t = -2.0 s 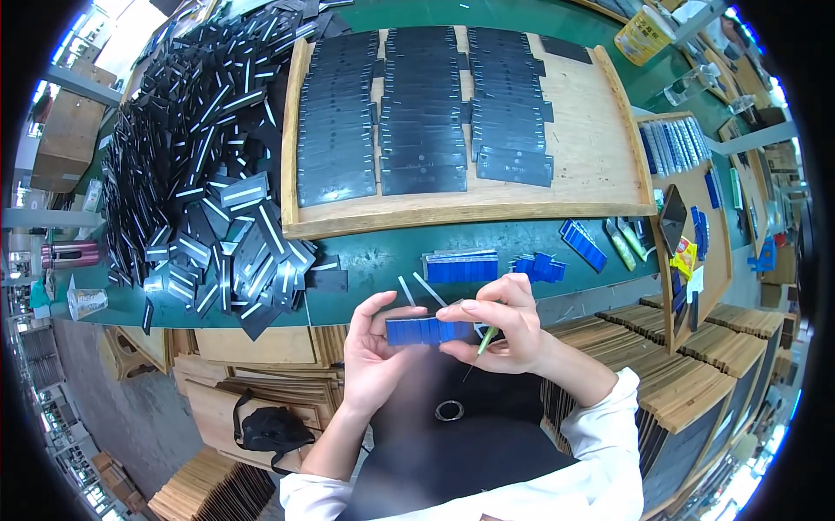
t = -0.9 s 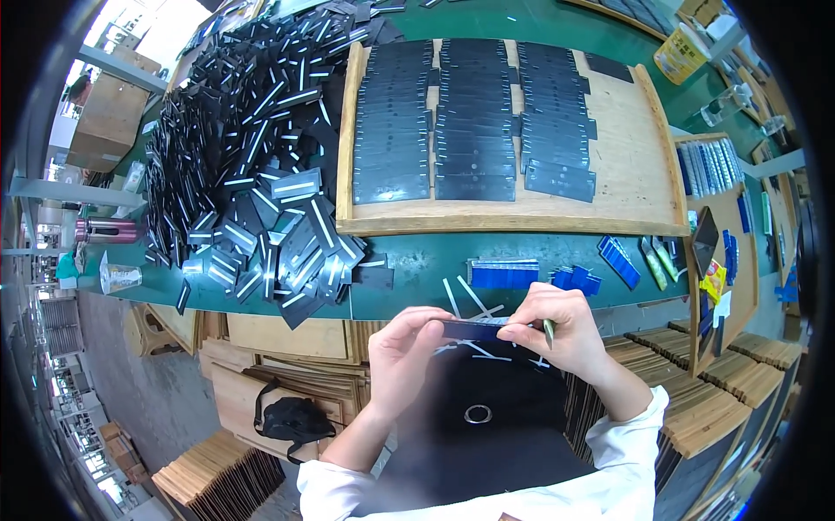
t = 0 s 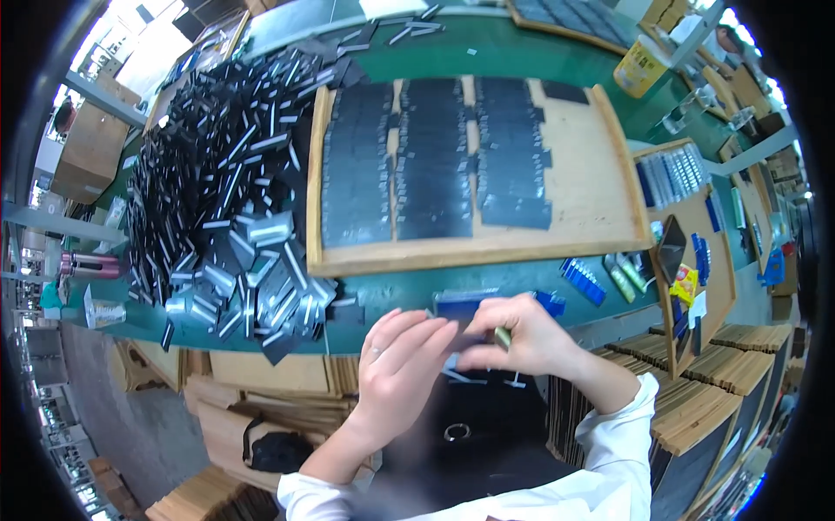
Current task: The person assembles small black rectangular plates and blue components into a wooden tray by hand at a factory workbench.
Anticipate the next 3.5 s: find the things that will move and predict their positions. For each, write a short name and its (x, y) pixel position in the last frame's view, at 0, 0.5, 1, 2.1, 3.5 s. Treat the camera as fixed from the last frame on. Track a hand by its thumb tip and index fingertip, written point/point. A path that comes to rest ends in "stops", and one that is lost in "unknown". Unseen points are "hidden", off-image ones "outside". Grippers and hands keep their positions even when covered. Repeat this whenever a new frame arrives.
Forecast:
green-handled tool: (502, 337) (560, 205) (593, 118) (475, 308) (500, 331)
black rectangular plate: (465, 339) (520, 194) (555, 103) stops
black rectangular plate: hidden hidden hidden (358, 324) (395, 349)
left hand: (443, 353)/(448, 327) (333, 314)/(287, 291) (285, 339)/(280, 314) (350, 350)/(335, 332) (398, 365)/(383, 334)
right hand: (463, 366)/(464, 343) (540, 201)/(543, 193) (579, 116)/(582, 109) (464, 316)/(457, 299) (483, 326)/(481, 305)

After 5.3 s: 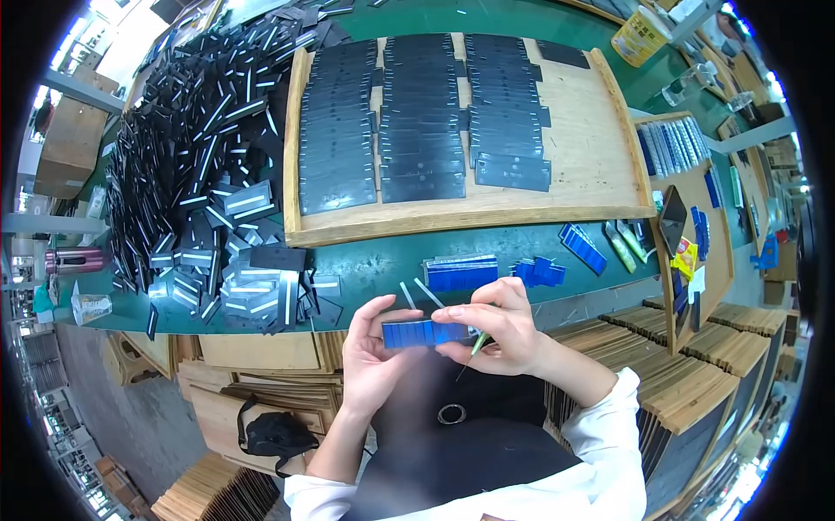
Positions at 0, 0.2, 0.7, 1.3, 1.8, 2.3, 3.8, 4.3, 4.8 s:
green-handled tool: (479, 343) (479, 341) (476, 325) (505, 320) (502, 323) (497, 307) (630, 78) (452, 314) (454, 315)
black rectangular plate: (425, 323) (424, 321) (426, 329) (432, 328) (414, 334) (457, 306) (565, 58) stops
black rectangular plate: hidden hidden hidden hidden hidden hidden (319, 296) (378, 317) (383, 330)
left hand: (422, 348)/(391, 295) (421, 347)/(390, 294) (427, 358)/(391, 306) (395, 337)/(377, 311) (438, 347)/(441, 327) (430, 335)/(438, 303) (316, 318)/(300, 291) (384, 340)/(354, 308) (397, 351)/(369, 304)
right hand: (444, 345)/(450, 311) (444, 344)/(451, 310) (435, 339)/(444, 284) (459, 331)/(465, 325) (452, 333)/(458, 328) (452, 333)/(454, 316) (607, 76)/(609, 58) (429, 334)/(421, 308) (422, 335)/(424, 335)

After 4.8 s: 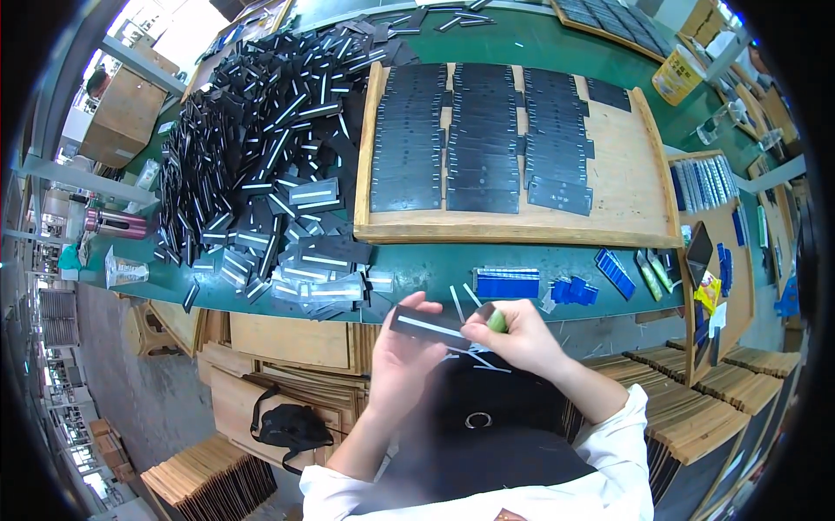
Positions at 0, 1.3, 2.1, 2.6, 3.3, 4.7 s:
green-handled tool: (496, 320) hidden (523, 351) (517, 350) (522, 343) (547, 323)
black rectangular plate: (429, 327) (444, 324) (469, 326) stops
blue strip component: hidden (498, 299) (470, 339) stops
left hand: (441, 347)/(421, 301) (443, 338)/(422, 298) (467, 350)/(443, 304) (464, 354)/(438, 301) (465, 358)/(438, 305) (491, 356)/(471, 304)
right hand: (464, 335)/(465, 336) (527, 316)/(517, 304) (497, 346)/(500, 320) (485, 350)/(499, 315) (483, 350)/(500, 295) (503, 328)/(506, 327)

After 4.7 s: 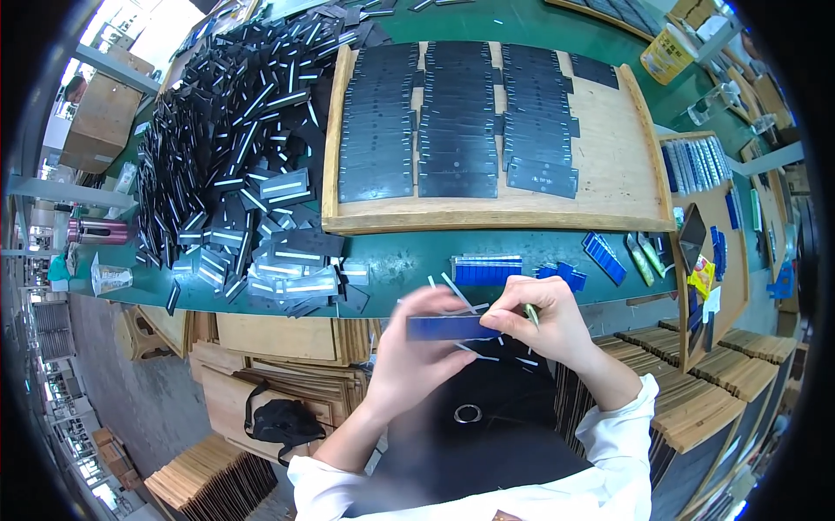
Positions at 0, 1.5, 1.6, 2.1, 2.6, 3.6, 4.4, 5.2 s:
green-handled tool: (531, 314) (623, 104) (620, 104) (625, 158) (482, 308) (521, 300) stops
black rectangular plate: (451, 319) (588, 81) (585, 82) (594, 76) stops
black rectangular plate: hidden hidden hidden hidden (424, 329) (414, 312) (422, 314) (426, 313)
left hand: (473, 350)/(449, 295) (344, 310)/(340, 292) (335, 318)/(336, 298) (362, 309)/(361, 290) (425, 344)/(375, 293) (415, 329)/(395, 294) (421, 332)/(405, 297) (425, 331)/(409, 296)
right hand: (484, 321)/(488, 319) (615, 100)/(615, 93) (609, 96)/(610, 89) (614, 163)/(608, 143) (450, 324)/(457, 326) (505, 292)/(506, 274) (506, 293)/(508, 266) (505, 296)/(509, 266)

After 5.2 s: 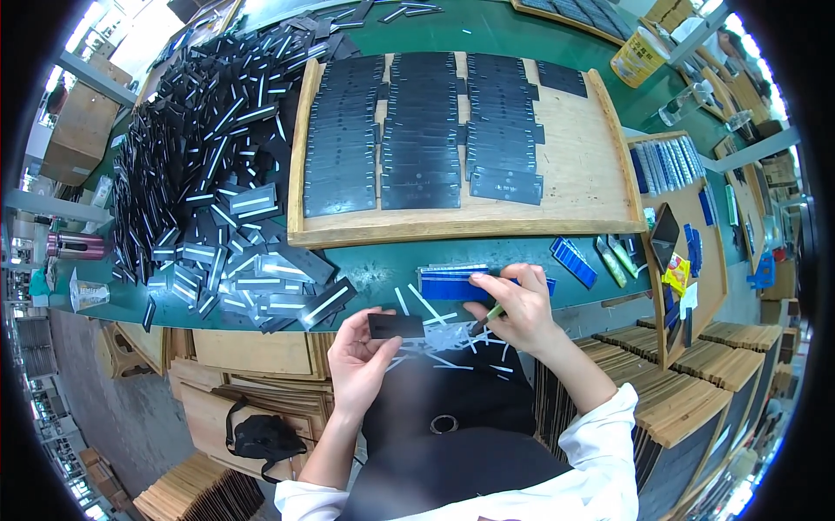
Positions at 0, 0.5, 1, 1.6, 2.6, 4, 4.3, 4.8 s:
green-handled tool: (494, 313) (490, 318) (486, 328) (480, 343) (474, 342) (502, 321) (506, 330) (506, 330)
black rectangular plate: (395, 326) (397, 326) (406, 327) (417, 318) (416, 322) (426, 331) (428, 333) (421, 338)
blue strip component: (453, 288) (452, 290) (440, 319) (425, 334) (420, 333) (426, 344) (430, 341) (421, 347)
left hand: (395, 343)/(378, 309) (398, 341)/(380, 307) (407, 344)/(379, 302) (417, 346)/(385, 301) (422, 348)/(386, 300) (421, 364)/(388, 313) (398, 340)/(403, 320) (443, 350)/(446, 325)
right hand: (474, 306)/(476, 276) (477, 302)/(472, 282) (470, 328)/(465, 334) (450, 348)/(459, 306) (446, 345)/(452, 303) (464, 332)/(461, 328) stops

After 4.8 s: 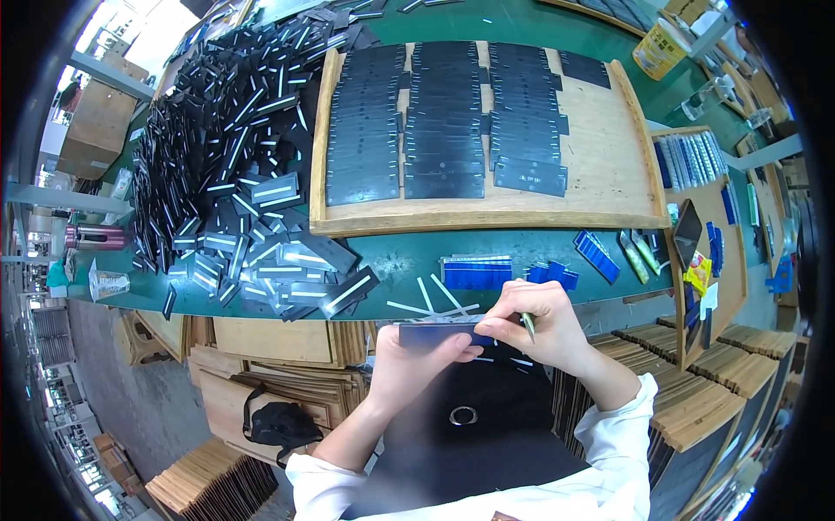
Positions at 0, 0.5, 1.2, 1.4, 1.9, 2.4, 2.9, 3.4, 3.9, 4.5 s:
green-handled tool: (527, 323) (524, 304) (597, 153) (620, 103) (624, 103) (499, 283) (487, 310) (480, 332) (487, 336) (497, 341)
black rectangular plate: (441, 328) (474, 309) (541, 128) (587, 75) stops
blue strip component: (441, 337) (469, 320) hidden hidden hidden hidden hidden hidden hidden hidden
black rectangular plate: (348, 292) (348, 292) (351, 288) (352, 287) (349, 293) (392, 310) (428, 338) (406, 312) (418, 316) (436, 314)
blue strip component: hidden hidden hidden hidden hidden hidden hidden hidden (470, 287) (445, 327)
left hand: (463, 341)/(467, 316) (456, 334)/(466, 299) (395, 303)/(373, 266) (352, 310)/(348, 290) (348, 312)/(348, 291) (393, 329)/(385, 303) (431, 366)/(393, 293) (409, 333)/(392, 296) (417, 333)/(389, 289) (439, 342)/(407, 290)
right hand: (479, 327)/(484, 325) (486, 318)/(483, 317) (565, 178)/(566, 171) (614, 101)/(611, 91) (616, 99)/(613, 80) (490, 291)/(479, 277) (457, 327)/(458, 330) (470, 332)/(473, 311) (498, 306)/(488, 296) (470, 337)/(468, 311)

